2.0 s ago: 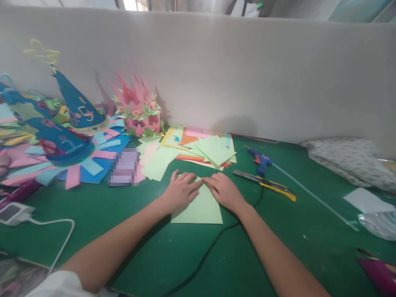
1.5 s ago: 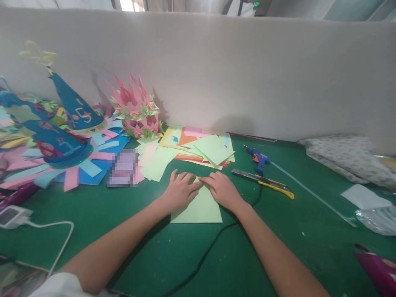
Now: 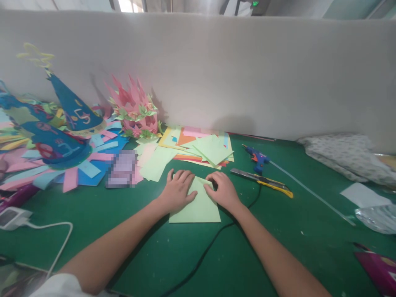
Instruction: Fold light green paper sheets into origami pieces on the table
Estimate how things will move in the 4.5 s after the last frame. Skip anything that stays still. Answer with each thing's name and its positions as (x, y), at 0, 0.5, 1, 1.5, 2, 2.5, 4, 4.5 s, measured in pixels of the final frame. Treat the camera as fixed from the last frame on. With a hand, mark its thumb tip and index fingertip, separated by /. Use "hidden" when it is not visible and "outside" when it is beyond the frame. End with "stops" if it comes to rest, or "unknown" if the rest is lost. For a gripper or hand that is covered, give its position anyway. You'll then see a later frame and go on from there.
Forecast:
left hand: (196, 191)/(196, 177) (196, 191)/(198, 181) (197, 191)/(197, 182) (195, 191)/(197, 182) (182, 179)/(181, 168) (184, 181)/(189, 179) (193, 193)/(195, 192) (194, 194)/(195, 193)
right hand: (207, 184)/(207, 184) (205, 186)/(200, 183) (202, 188)/(200, 188) (206, 191)/(199, 184) (206, 192)/(194, 179) stops

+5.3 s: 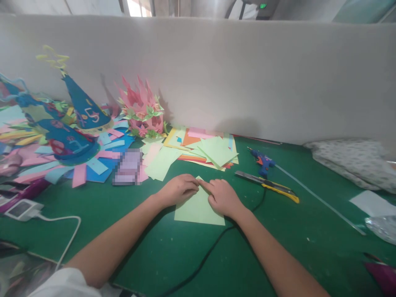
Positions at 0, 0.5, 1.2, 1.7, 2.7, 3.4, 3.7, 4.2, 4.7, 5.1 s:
left hand: (198, 191)/(199, 194) (197, 191)/(199, 192) (196, 191)/(198, 192) (196, 192)/(197, 192) (194, 192)/(198, 192) (193, 194)/(192, 197) (188, 189)/(176, 197) (190, 197)/(183, 189) (186, 178)/(186, 173) (188, 178)/(187, 173)

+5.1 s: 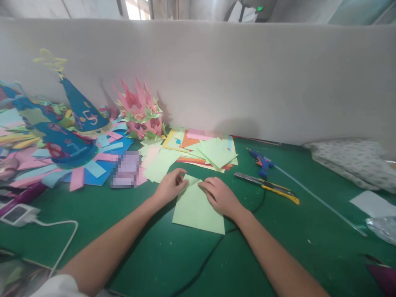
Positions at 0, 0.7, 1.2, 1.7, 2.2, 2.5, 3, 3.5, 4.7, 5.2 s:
left hand: (186, 181)/(186, 175) (186, 184)/(190, 184) (187, 186)/(191, 189) (186, 186)/(191, 190) (186, 186)/(191, 191) (186, 187)/(192, 190) (187, 188)/(193, 193) (186, 187)/(192, 194) (199, 180)/(195, 187) (196, 186)/(200, 185)

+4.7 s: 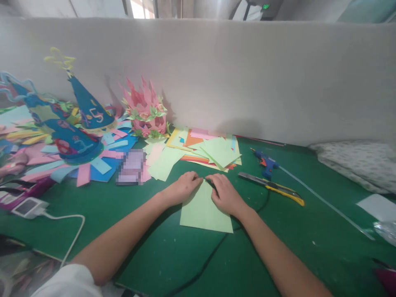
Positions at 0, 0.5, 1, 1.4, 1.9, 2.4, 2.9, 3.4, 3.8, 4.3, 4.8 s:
left hand: (203, 178)/(198, 185) (200, 185)/(204, 184) (195, 185)/(198, 186) (185, 187)/(184, 193) (193, 186)/(186, 185) (191, 188)/(193, 188) (200, 190)/(201, 194) (197, 190)/(200, 191) (201, 188)/(201, 192) (200, 192)/(202, 186) (201, 193)/(202, 186)

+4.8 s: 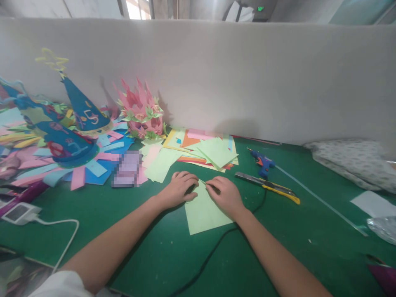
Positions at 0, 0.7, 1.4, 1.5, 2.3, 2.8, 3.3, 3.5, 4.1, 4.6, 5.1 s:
light green origami paper sheet: (205, 208) (205, 212) (200, 187) (199, 186) (197, 188) (201, 193) stops
left hand: (198, 194)/(199, 187) (196, 197)/(198, 191) (199, 206)/(193, 199) (199, 204)/(194, 199) (202, 206)/(203, 197) (207, 213)/(206, 203) (208, 214)/(203, 186) (208, 214)/(203, 184) stops
right hand: (208, 185)/(205, 186) (208, 184)/(204, 178) (202, 199)/(195, 187) (203, 198)/(196, 185) (211, 188)/(214, 175) (216, 188)/(217, 177) (214, 187)/(213, 187) (209, 193)/(206, 194) (206, 197)/(201, 195) stops

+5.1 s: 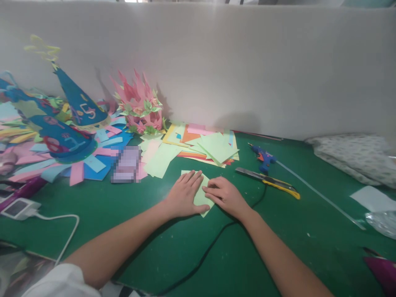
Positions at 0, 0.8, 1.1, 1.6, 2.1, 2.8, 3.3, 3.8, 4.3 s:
left hand: (210, 208)/(205, 177) (210, 208)/(205, 177) (210, 208)/(205, 178) (209, 209)/(206, 184) (210, 210)/(205, 183) (210, 202)/(206, 180) (127, 152)/(123, 155) (119, 141)/(124, 144) (201, 182)/(205, 182)
right hand: (206, 194)/(201, 191) (206, 194)/(201, 192) (206, 194)/(201, 192) (206, 194)/(202, 192) (207, 194)/(201, 191) (209, 184)/(204, 177) stops

